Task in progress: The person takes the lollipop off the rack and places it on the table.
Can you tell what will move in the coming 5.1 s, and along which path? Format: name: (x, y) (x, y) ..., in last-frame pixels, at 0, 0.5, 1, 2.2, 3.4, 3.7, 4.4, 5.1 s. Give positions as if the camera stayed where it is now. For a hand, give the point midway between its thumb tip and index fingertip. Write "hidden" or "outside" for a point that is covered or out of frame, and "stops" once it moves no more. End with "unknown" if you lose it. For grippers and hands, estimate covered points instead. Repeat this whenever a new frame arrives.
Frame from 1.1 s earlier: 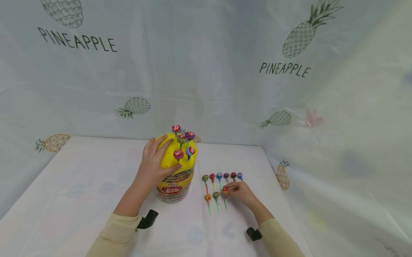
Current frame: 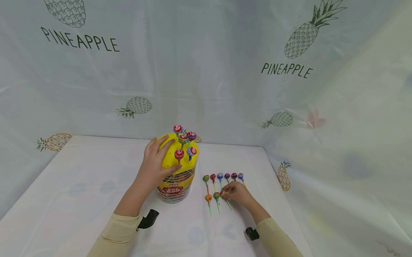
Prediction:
right hand: (224, 196) (224, 198) (224, 196) (222, 198) (223, 198) (224, 197) (214, 169) (194, 153)

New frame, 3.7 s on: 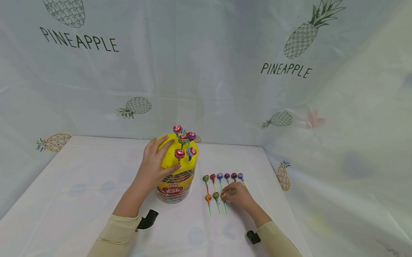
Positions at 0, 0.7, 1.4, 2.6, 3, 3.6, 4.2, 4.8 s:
blue lollipop with yellow stick: (192, 152) (192, 152) (192, 152) (212, 161) (219, 169) (229, 180) (235, 188) (233, 195)
right hand: (224, 196) (214, 169) (194, 153) (214, 163) (221, 171) (232, 181) (237, 188) (234, 196)

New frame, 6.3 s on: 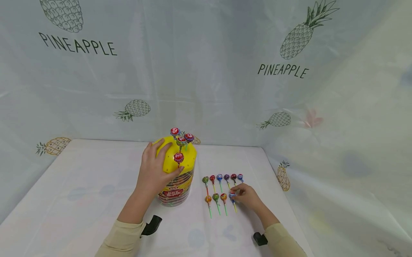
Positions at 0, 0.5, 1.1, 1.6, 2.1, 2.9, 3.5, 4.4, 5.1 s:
purple lollipop with green stick: (189, 138) (189, 138) (189, 138) (189, 137) (192, 135) (223, 153) (234, 173) (241, 190) (240, 194)
right hand: (233, 196) (227, 173) (213, 145) (192, 140) (193, 136) (225, 153) (234, 174) (240, 193) (240, 198)

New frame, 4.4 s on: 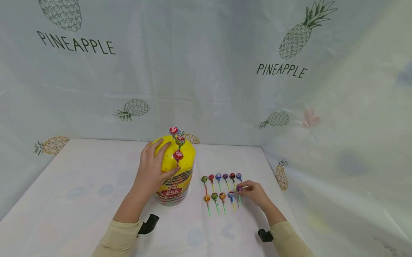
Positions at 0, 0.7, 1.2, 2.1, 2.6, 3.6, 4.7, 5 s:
right hand: (239, 192) (238, 197) (237, 197) (241, 187) (233, 164) (185, 145) (181, 145) (185, 139)

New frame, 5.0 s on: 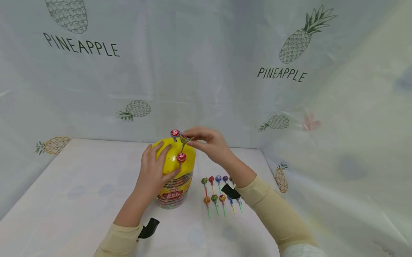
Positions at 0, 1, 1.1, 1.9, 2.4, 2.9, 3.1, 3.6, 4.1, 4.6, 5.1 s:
green lollipop with red stick: (185, 138) (230, 163) (231, 167) (244, 185) (246, 191) (247, 194) stops
right hand: (186, 140) (232, 163) (234, 167) (245, 185) (247, 193) (248, 197) stops

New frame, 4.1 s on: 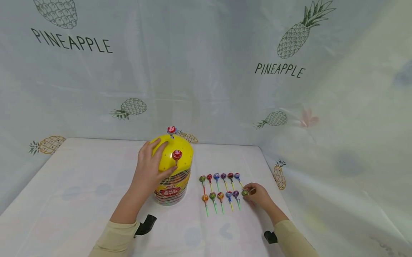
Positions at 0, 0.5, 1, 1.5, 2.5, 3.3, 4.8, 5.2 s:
red lollipop with red stick: (177, 154) (177, 154) (177, 154) (177, 154) (177, 154) (177, 158) (196, 152) (219, 153)
left hand: (171, 156) (171, 156) (170, 157) (170, 157) (168, 161) (165, 161) stops
right hand: (246, 196) (248, 197) (247, 197) (247, 194) (203, 161) (175, 160) (191, 155) (215, 156)

